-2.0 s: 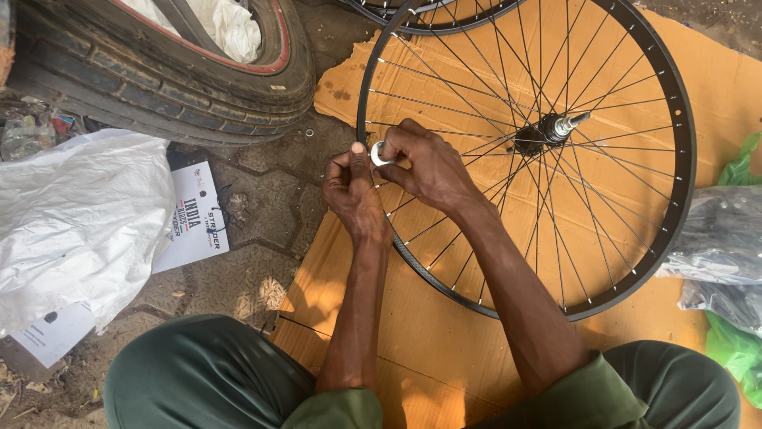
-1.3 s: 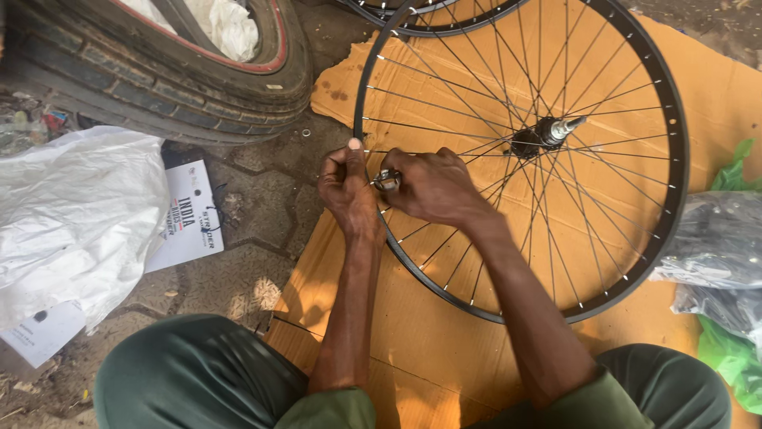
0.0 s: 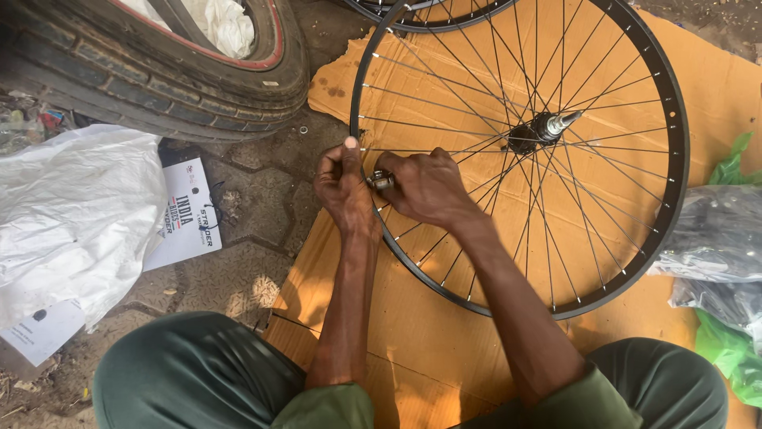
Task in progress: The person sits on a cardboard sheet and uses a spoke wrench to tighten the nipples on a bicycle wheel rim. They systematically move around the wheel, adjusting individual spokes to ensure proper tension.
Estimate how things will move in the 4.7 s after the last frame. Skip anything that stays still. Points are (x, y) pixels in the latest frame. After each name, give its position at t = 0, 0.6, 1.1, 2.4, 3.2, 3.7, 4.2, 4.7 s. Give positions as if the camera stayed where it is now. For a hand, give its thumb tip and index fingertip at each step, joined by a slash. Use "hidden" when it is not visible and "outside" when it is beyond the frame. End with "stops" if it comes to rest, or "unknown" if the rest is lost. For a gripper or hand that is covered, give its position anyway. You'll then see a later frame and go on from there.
round silver spoke wrench: (382, 180) (382, 176) (374, 151) (376, 147) (377, 150) (378, 150) (377, 145) (382, 176)
left hand: (349, 139)/(357, 152) (352, 139)/(359, 151) (351, 137)/(356, 131) (350, 139)/(362, 152) (351, 139)/(360, 158) (351, 140)/(360, 157) stops
right hand: (384, 192)/(390, 176) (388, 202)/(390, 175) (379, 170)/(382, 157) (375, 174)/(379, 149) (376, 161)/(387, 154) (380, 156)/(386, 146) (377, 169)/(384, 152) (383, 196)/(382, 162)

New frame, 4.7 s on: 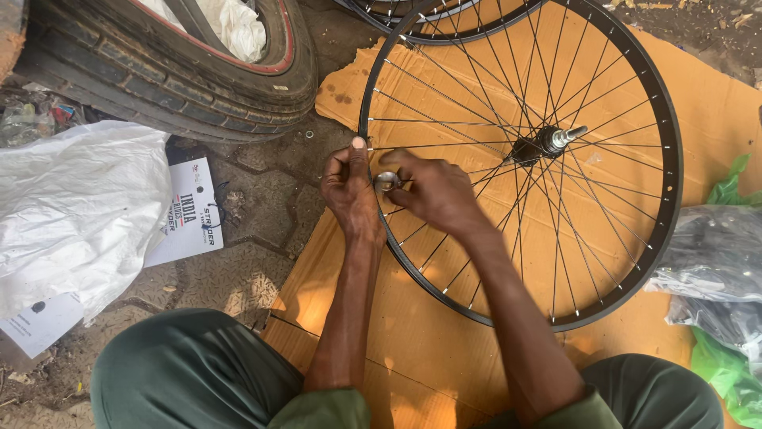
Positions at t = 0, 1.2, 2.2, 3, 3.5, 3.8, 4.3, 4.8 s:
round silver spoke wrench: (387, 181) (383, 184) (389, 147) (382, 156) stops
right hand: (388, 201)/(387, 168) (384, 189)/(394, 175) (396, 173)/(387, 140) (385, 167)/(395, 151) (380, 169)/(389, 159) (389, 163)/(392, 157) (377, 164)/(395, 149) (374, 170)/(385, 167)

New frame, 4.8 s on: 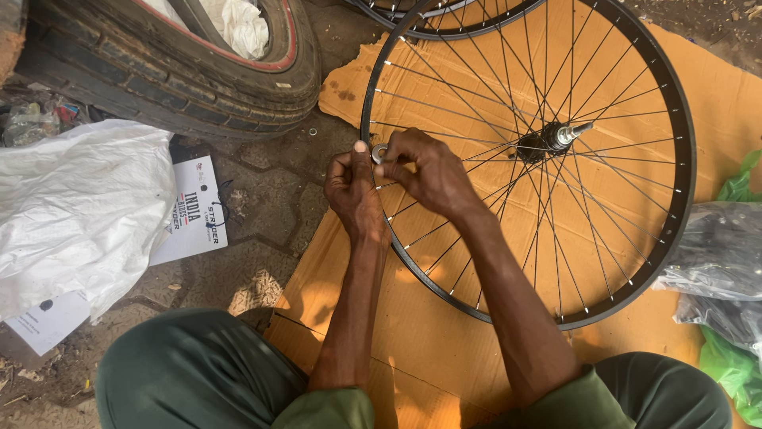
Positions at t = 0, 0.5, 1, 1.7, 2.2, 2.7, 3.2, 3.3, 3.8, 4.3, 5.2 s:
round silver spoke wrench: (382, 154) (387, 182) (382, 181) (387, 184) (387, 182) (391, 143) (384, 153) stops
right hand: (378, 170)/(388, 167) (391, 194)/(383, 175) (385, 201)/(394, 188) (391, 189)/(398, 164) (393, 202)/(399, 193) (391, 159)/(389, 130) (385, 162)/(400, 154) (384, 180)/(395, 159) (382, 175)/(393, 156) (378, 165)/(390, 162) (381, 160)/(394, 151)

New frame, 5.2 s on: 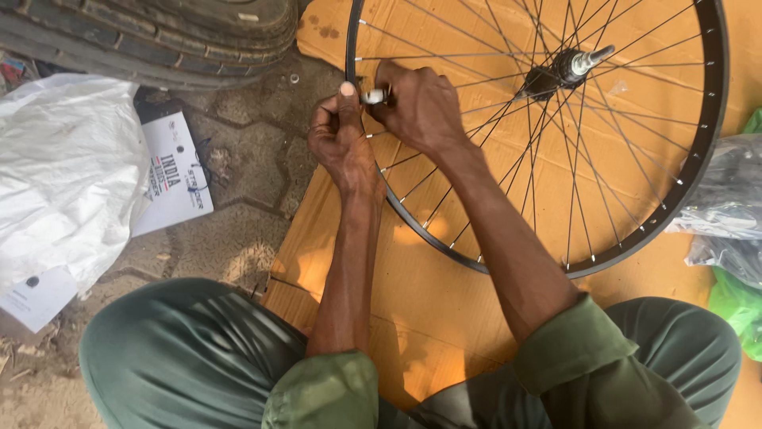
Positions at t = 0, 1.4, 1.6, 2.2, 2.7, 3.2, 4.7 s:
round silver spoke wrench: (376, 97) (381, 127) (379, 130) (382, 127) (387, 130) (383, 133) (387, 113)
left hand: (345, 88)/(357, 105) (342, 83)/(351, 110) (342, 80)/(352, 106) (345, 85)/(354, 107) (345, 84)/(354, 107) (351, 84)/(358, 112) (351, 80)/(349, 128)
right hand: (373, 107)/(387, 95) (384, 142)/(390, 128) (379, 157)/(387, 126) (382, 150)/(387, 133) (384, 133)/(388, 123) (399, 149)/(396, 142) (389, 130)/(390, 111)

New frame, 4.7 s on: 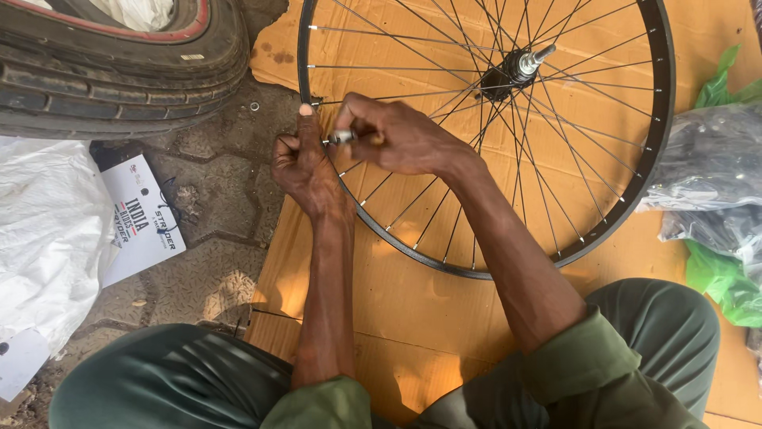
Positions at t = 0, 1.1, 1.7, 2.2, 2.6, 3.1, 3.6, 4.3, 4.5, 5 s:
round silver spoke wrench: (342, 137) (337, 133) (346, 133) (338, 132) (346, 129) (337, 128) (340, 98) (333, 117) stops
left hand: (302, 109)/(306, 156) (304, 108)/(305, 152) (302, 107)/(306, 152) (303, 105)/(307, 151) (301, 106)/(306, 148) (302, 104)/(308, 147) (310, 107)/(313, 110) (302, 108)/(309, 139) (304, 106)/(313, 137) (305, 107)/(313, 133)
right hand: (346, 154)/(345, 135) (341, 156)/(346, 138) (346, 153)/(360, 134) (334, 149)/(351, 145) (346, 151)/(352, 134) (336, 152)/(350, 142) (344, 118)/(338, 79) (336, 140)/(336, 115) (337, 139)/(346, 114) (336, 136)/(343, 115)

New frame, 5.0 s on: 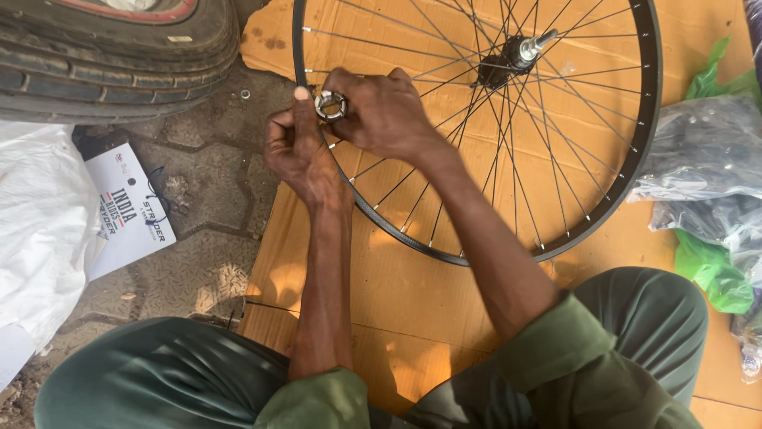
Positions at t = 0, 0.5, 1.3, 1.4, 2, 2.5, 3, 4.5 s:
round silver spoke wrench: (330, 105) (327, 103) (340, 89) (348, 88) (337, 127) (328, 125) (342, 100) (323, 109)
left hand: (296, 91)/(305, 119) (293, 92)/(305, 115) (293, 85)/(309, 110) (285, 86)/(313, 104) (291, 94)/(299, 146) (283, 91)/(296, 141) (286, 94)/(305, 113) (289, 97)/(305, 124)
right hand: (329, 122)/(336, 100) (327, 116)/(341, 89) (340, 115)/(341, 84) (350, 115)/(344, 69) (336, 140)/(339, 126) (329, 151)/(342, 137) (337, 127)/(330, 87) (328, 133)/(330, 108)

